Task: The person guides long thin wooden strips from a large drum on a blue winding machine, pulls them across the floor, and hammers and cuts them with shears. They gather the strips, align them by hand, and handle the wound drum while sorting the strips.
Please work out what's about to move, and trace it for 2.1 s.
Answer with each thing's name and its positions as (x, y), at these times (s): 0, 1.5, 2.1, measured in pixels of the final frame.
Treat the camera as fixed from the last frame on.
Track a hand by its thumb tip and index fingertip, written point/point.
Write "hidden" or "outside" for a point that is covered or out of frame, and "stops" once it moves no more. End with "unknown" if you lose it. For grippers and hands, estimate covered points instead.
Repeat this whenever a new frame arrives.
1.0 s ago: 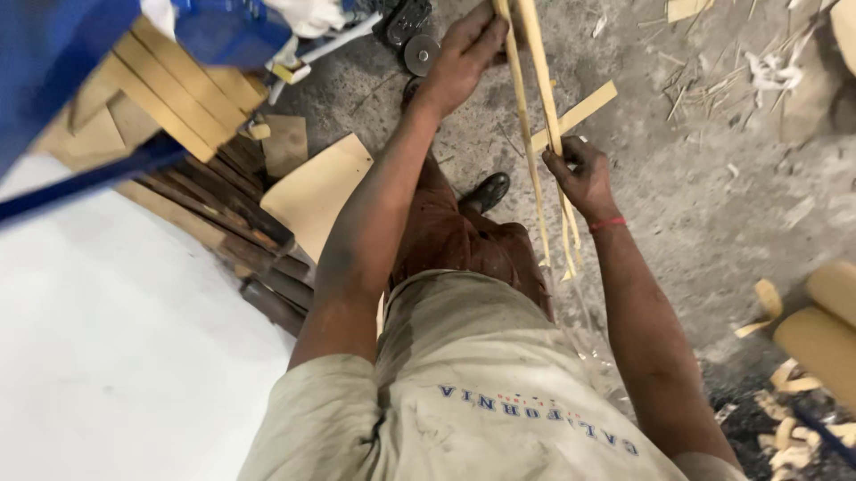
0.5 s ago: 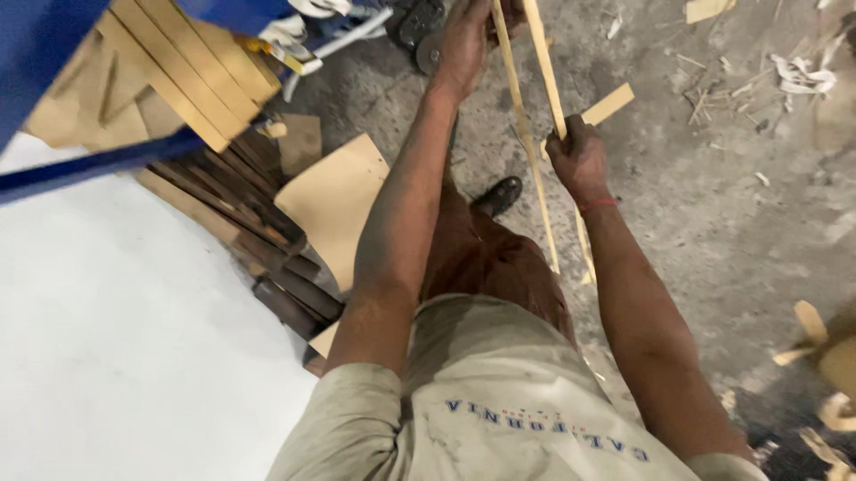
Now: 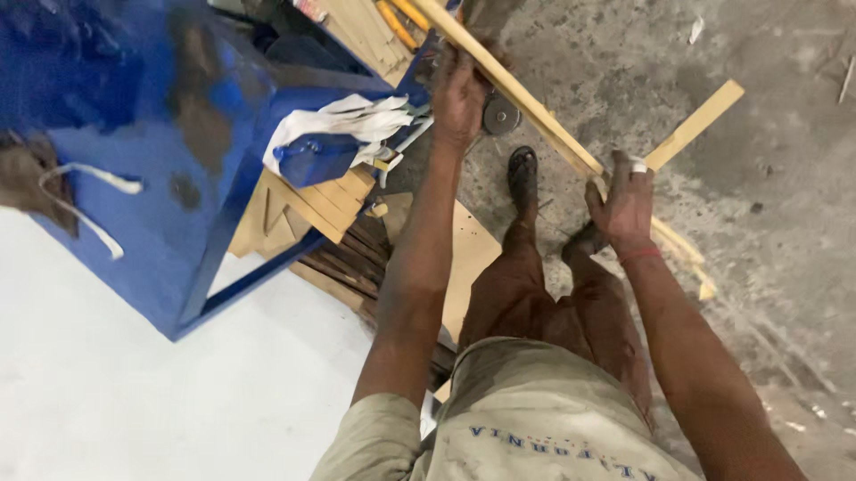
bunch of long thin wooden strips: (515, 94) (494, 123) (503, 152)
left hand: (470, 52)/(487, 31) (484, 108)/(496, 117) (444, 81)/(477, 78)
right hand: (592, 179)/(613, 155) (686, 223)/(682, 225) (667, 268)/(679, 267)

